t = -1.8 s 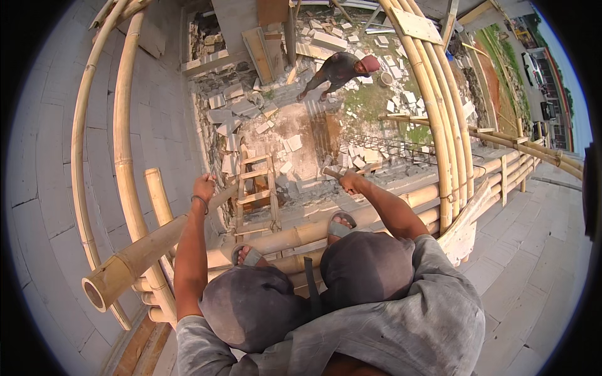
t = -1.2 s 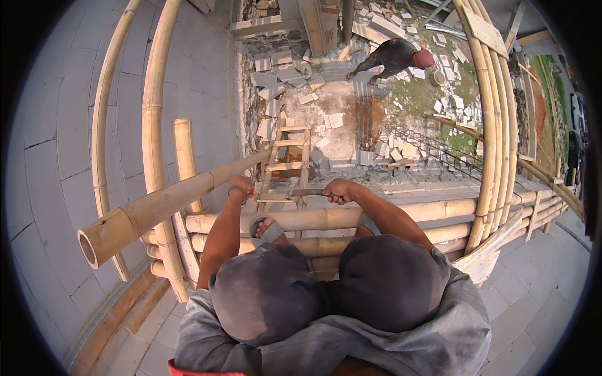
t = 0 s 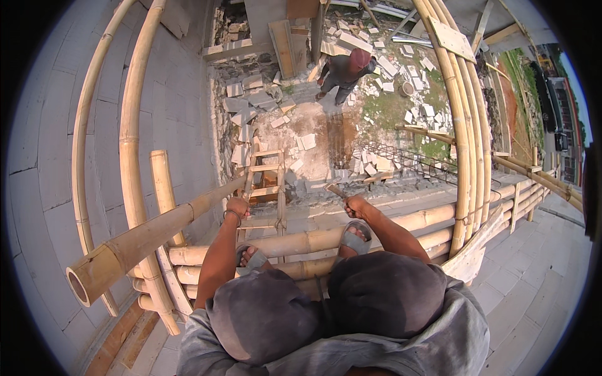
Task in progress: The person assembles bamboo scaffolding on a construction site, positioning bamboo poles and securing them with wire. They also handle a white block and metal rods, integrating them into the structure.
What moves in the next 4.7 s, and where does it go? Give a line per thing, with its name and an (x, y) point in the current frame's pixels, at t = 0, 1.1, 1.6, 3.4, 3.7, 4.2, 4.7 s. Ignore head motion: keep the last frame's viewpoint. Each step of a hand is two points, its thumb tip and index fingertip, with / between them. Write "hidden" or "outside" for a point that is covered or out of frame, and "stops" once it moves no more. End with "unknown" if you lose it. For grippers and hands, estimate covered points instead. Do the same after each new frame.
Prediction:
short flat metal tool: (337, 192) (348, 175) (347, 172) (274, 218) (275, 215) stops
thin tie wire: (244, 210) (240, 215) (242, 207) (269, 225) (270, 221) stops
left hand: (247, 204)/(250, 208) (244, 204)/(244, 207) (245, 206)/(245, 209) (266, 224)/(266, 221) stops
right hand: (343, 200)/(343, 203) (349, 181)/(349, 185) (350, 178)/(349, 181) (281, 219)/(275, 219) (282, 215)/(280, 218) (279, 217)/(283, 221) (274, 217)/(276, 222)

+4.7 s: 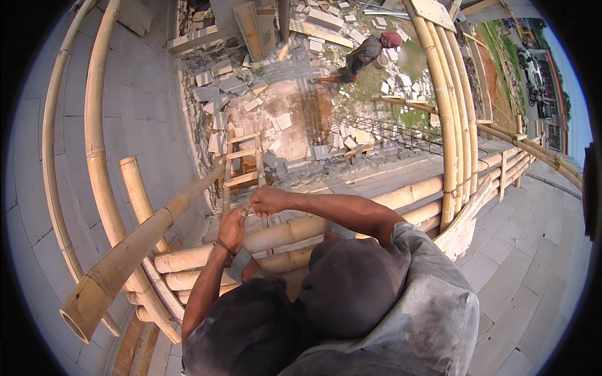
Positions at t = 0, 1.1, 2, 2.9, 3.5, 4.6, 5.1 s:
short flat metal tool: (249, 206) (206, 222) (282, 157) (270, 156) (270, 143) hidden hidden
left hand: (244, 214)/(244, 214) (262, 247)/(259, 245) (267, 253)/(262, 250) (264, 257)/(260, 252) (224, 299)/(219, 298) (124, 273)/(114, 269) (43, 259)/(34, 251)
right hand: (254, 210)/(256, 214) (213, 218)/(218, 221) (287, 165)/(289, 166) (273, 160)/(277, 166) (272, 150)/(277, 156) (277, 184)/(274, 181) (272, 142)/(262, 132)

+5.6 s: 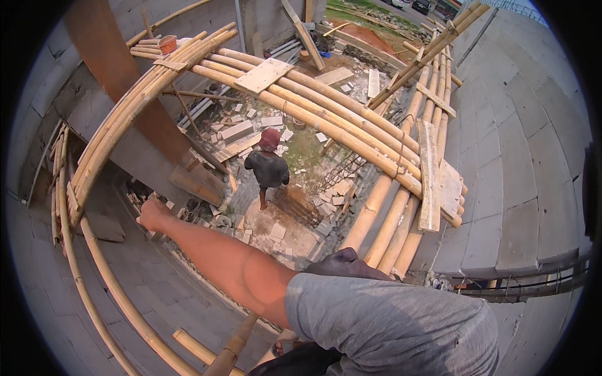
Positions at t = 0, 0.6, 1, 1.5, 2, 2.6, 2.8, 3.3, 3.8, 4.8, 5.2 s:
right hand: (143, 219)/(151, 214) (193, 227)/(197, 222) (192, 235)/(194, 230) (185, 235)/(191, 226) (184, 234)/(190, 225) (188, 230)/(192, 223) (186, 233)/(191, 226) (185, 234)/(192, 229) (187, 234)/(190, 227) (179, 253)/(186, 254) (164, 313)/(169, 311)

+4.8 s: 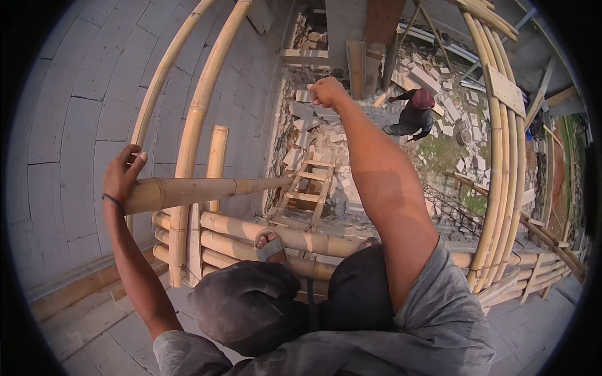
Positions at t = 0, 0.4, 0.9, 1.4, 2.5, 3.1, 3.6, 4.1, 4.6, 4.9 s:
left hand: (145, 152)/(141, 149) (142, 159)/(129, 152) (108, 158)/(104, 136) (186, 296)/(188, 294) (214, 286)/(217, 289) (213, 282)/(214, 284) (214, 282)/(215, 284) (215, 282)/(217, 284) (210, 271)/(206, 272) (207, 273)/(205, 273)
right hand: (309, 89)/(313, 97) (235, 110)/(240, 113) (111, 113)/(120, 105) (102, 153)/(130, 124) (114, 136)/(126, 128) (131, 111)/(136, 106) (121, 123)/(127, 123) (129, 116)/(131, 114) (105, 133)/(125, 121) (103, 131)/(123, 122)

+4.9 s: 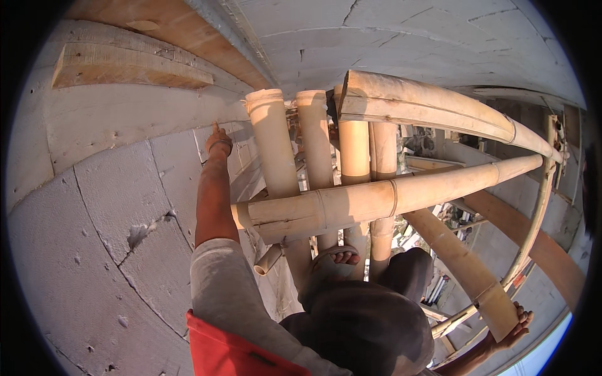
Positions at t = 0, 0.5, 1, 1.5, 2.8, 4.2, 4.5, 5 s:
left hand: (226, 139)/(220, 132) (216, 133)/(204, 119) (217, 135)/(204, 120) (239, 164)/(237, 157) (237, 186)/(234, 188) (238, 185)/(232, 184) stops
right hand: (525, 334)/(528, 312) (525, 335)/(529, 315) (525, 335)/(529, 315) (525, 336)/(529, 315) (523, 321)/(529, 300) stops

